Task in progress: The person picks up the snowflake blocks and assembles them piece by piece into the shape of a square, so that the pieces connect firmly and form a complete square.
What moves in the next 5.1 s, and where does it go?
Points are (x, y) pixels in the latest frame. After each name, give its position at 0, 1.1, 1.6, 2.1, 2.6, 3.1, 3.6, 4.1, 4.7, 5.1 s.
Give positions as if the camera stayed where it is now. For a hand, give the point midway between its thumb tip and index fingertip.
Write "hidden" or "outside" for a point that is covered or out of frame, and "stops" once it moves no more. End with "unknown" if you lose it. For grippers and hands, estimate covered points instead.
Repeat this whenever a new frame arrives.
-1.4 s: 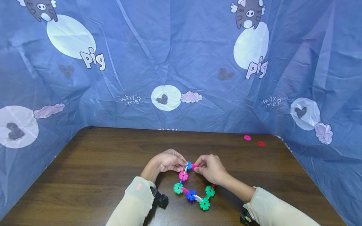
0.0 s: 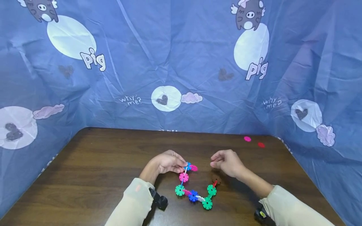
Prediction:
red snowflake block: (261, 145) (261, 144) (262, 147) (236, 146) (207, 159) (201, 166) (200, 167) stops
right hand: (209, 160) (255, 142) (256, 145) (232, 143) (204, 155) (200, 161) (199, 163) stops

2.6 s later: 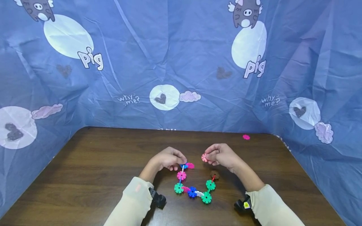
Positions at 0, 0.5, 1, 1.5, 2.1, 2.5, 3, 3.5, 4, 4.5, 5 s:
red snowflake block: (205, 158) (199, 164) (198, 166) (196, 165) (198, 166) (197, 167) (196, 167) (196, 168) (196, 167) stops
right hand: (203, 153) (199, 160) (198, 161) (196, 161) (197, 161) (196, 163) (195, 163) (194, 163) (196, 160) (218, 142) (239, 136)

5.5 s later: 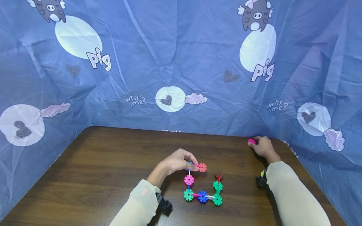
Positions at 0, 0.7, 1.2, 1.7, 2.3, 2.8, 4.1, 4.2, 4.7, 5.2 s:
pink snowflake block: (197, 166) (198, 166) (194, 170) (193, 171) (193, 171) (192, 170) stops
red snowflake block: (203, 168) (203, 168) (200, 170) (198, 171) stops
pink snowflake block: (252, 141) (247, 144) (226, 153) (211, 165) (206, 170) (204, 169) (201, 171) (200, 171) (201, 171) (203, 170)
right hand: (247, 140) (243, 142) (223, 151) (207, 163) (203, 167) (201, 167) (197, 170) (197, 170) (198, 169) (211, 171)

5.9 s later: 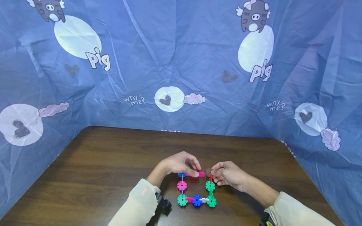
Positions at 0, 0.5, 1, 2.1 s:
pink snowflake block: (201, 175) (201, 174) (202, 171) (201, 163)
right hand: (207, 169) (207, 170) (206, 168) (204, 161)

